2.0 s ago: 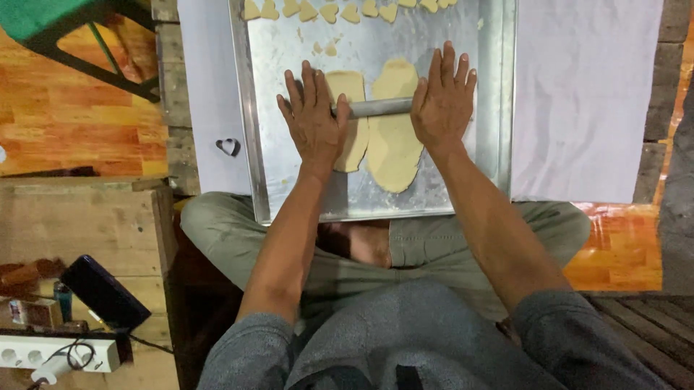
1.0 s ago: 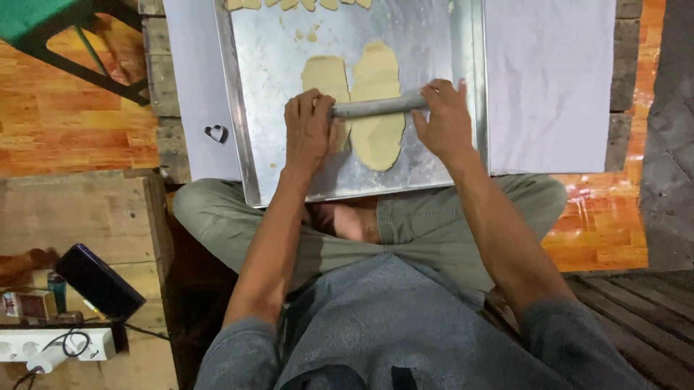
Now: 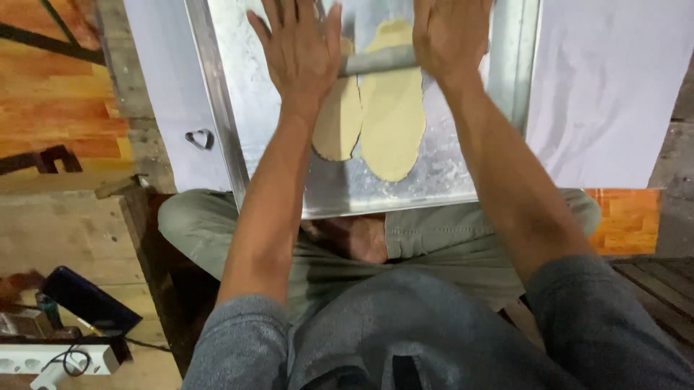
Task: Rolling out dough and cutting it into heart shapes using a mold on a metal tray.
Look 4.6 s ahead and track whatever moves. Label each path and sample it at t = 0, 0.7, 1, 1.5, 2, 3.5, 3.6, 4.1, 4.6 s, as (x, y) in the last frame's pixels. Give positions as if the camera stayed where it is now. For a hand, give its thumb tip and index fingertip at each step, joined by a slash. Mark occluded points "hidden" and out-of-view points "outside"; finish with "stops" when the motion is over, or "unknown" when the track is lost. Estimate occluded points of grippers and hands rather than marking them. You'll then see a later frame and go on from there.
gray pipe rolling pin: (382, 60) (399, 189) (374, 195) (273, 178) (258, 161) stops
larger oval dough sheet: (391, 102) (391, 102) (391, 102) (391, 102) (391, 102) (422, 140) (438, 161) (450, 161) (447, 168)
smaller dough sheet: (338, 105) (338, 105) (338, 105) (338, 105) (338, 105) (338, 105) (338, 105) (338, 105) (314, 111)
large metal tray: (363, 65) (363, 65) (363, 65) (372, 79) (357, 92) (381, 140) stops
left hand: (336, 7)/outside (337, 210)/(337, 191) (315, 254)/(310, 241) (277, 253)/(250, 245) (336, 237)/(324, 220) (435, 228)/(450, 229) (454, 255)/(476, 259) (474, 135)/(460, 106) (357, 191)/(330, 162)

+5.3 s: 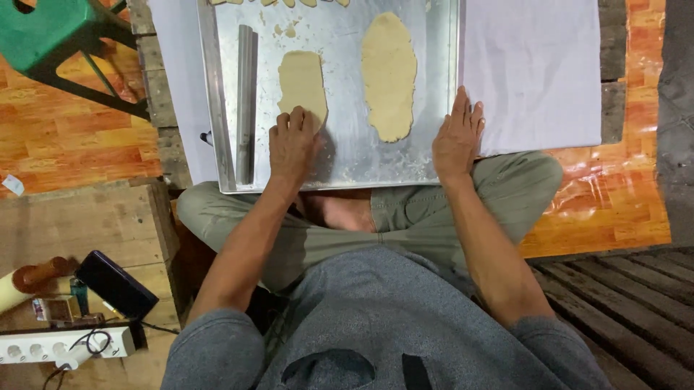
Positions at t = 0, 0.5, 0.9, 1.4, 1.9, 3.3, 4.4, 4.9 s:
gray pipe rolling pin: (245, 105) (245, 105) (245, 105) (222, 81) (511, 103) (519, 189) (413, 156) (387, 157)
larger oval dough sheet: (388, 77) (388, 77) (388, 77) (388, 77) (388, 77) (400, 77) (392, 103) (392, 103)
smaller dough sheet: (303, 91) (311, 94) (313, 91) (320, 82) (307, 78) (289, 88) stops
left hand: (316, 135)/(311, 118) (307, 141)/(309, 131) (312, 140)/(310, 136) (299, 121)/(298, 108) (275, 75)/(271, 64) (401, 128)/(402, 117) (345, 151)/(353, 127) (332, 165)/(334, 151)
right hand: (448, 114)/(462, 88) (398, 115)/(405, 84) (256, 135)/(238, 137) (218, 91)/(201, 90) (522, 97)/(527, 83) (564, 175)/(550, 165) (379, 155)/(368, 135) (408, 161)/(409, 146)

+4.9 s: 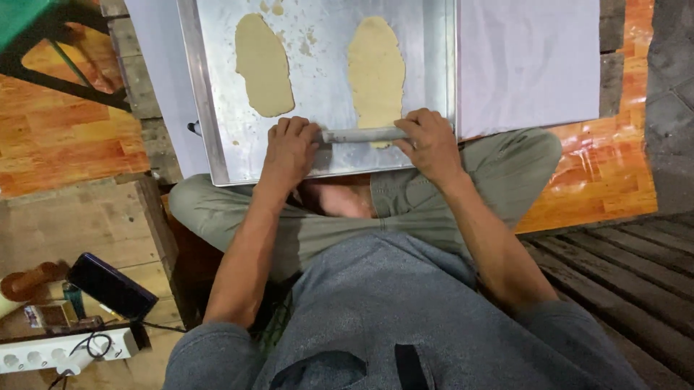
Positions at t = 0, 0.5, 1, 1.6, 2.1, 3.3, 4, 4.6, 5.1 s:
gray pipe rolling pin: (374, 135) (374, 119) (371, 98) (372, 109) (369, 113) (370, 115) (365, 102) (362, 91) (363, 94)
left hand: (316, 146)/(317, 130) (355, 114)/(336, 82) (344, 76)/(333, 45) (347, 103)/(334, 74) (344, 107)/(330, 78) (345, 102)/(333, 71) (330, 72)/(312, 43) (343, 58)/(323, 25) (361, 61)/(338, 29)
right hand: (396, 138)/(396, 123) (395, 91)/(414, 62) (395, 58)/(415, 25) (397, 82)/(416, 49) (393, 91)/(414, 58) (394, 83)/(420, 50) (395, 62)/(426, 35) (389, 37)/(417, 7) (387, 43)/(413, 8)

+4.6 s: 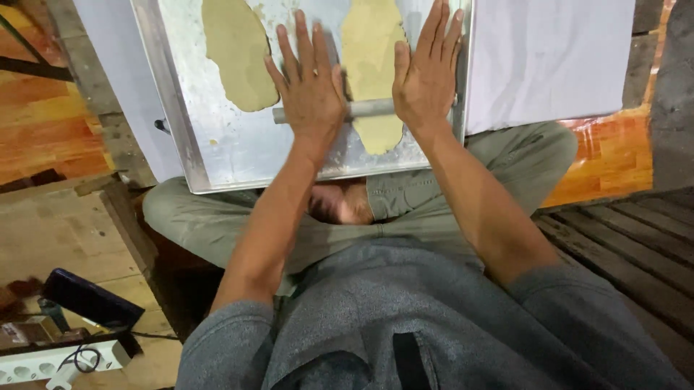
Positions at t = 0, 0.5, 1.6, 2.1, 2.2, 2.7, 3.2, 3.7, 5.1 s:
gray pipe rolling pin: (365, 108) (367, 113) (364, 107) (367, 97) (364, 98) (364, 94) (367, 83) (367, 81) (376, 74)
smaller dough sheet: (239, 52) (239, 52) (239, 52) (239, 52) (239, 52) (239, 52) (239, 52) (239, 52) (253, 67)
left hand: (342, 68)/(318, 28) (364, 72)/(337, 33) (360, 57)/(330, 14) (353, 68)/(338, 29) (350, 64)/(329, 25) (349, 52)/(325, 8) (343, 56)/(324, 16) (344, 44)/(322, 0) (239, 36)/(220, 4)
right hand: (400, 45)/(438, 10) (398, 55)/(433, 15) (398, 41)/outside (396, 29)/outside (399, 34)/outside (398, 24)/outside (394, 17)/outside (395, 20)/outside (402, 10)/outside

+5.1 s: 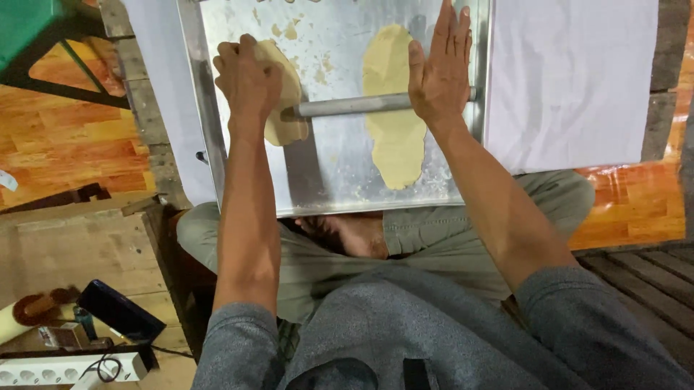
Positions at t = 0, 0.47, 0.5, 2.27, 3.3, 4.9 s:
gray pipe rolling pin: (388, 102) (385, 104) (385, 104) (382, 87) (383, 72) (382, 64)
smaller dough sheet: (276, 94) (260, 107) (257, 108) (227, 85) stops
left hand: (266, 67)/(251, 39) (231, 84)/(222, 68) (226, 83)/(217, 66) (355, 40)/(327, 8) (370, 35)/outside (384, 29)/outside
right hand: (413, 45)/(445, 7) (415, 45)/(443, 7) (415, 45)/(443, 7) (403, 28)/outside (405, 23)/outside unknown

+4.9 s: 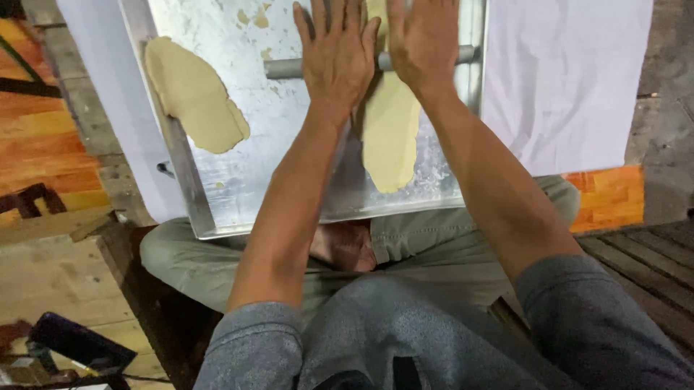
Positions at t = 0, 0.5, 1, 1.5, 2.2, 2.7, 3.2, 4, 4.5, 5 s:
gray pipe rolling pin: (372, 62) (374, 59) (378, 57) (381, 56) (366, 64) (375, 53) (376, 43) (377, 30) (375, 29) (373, 39)
left hand: (375, 24)/outside (367, 5)/outside unknown

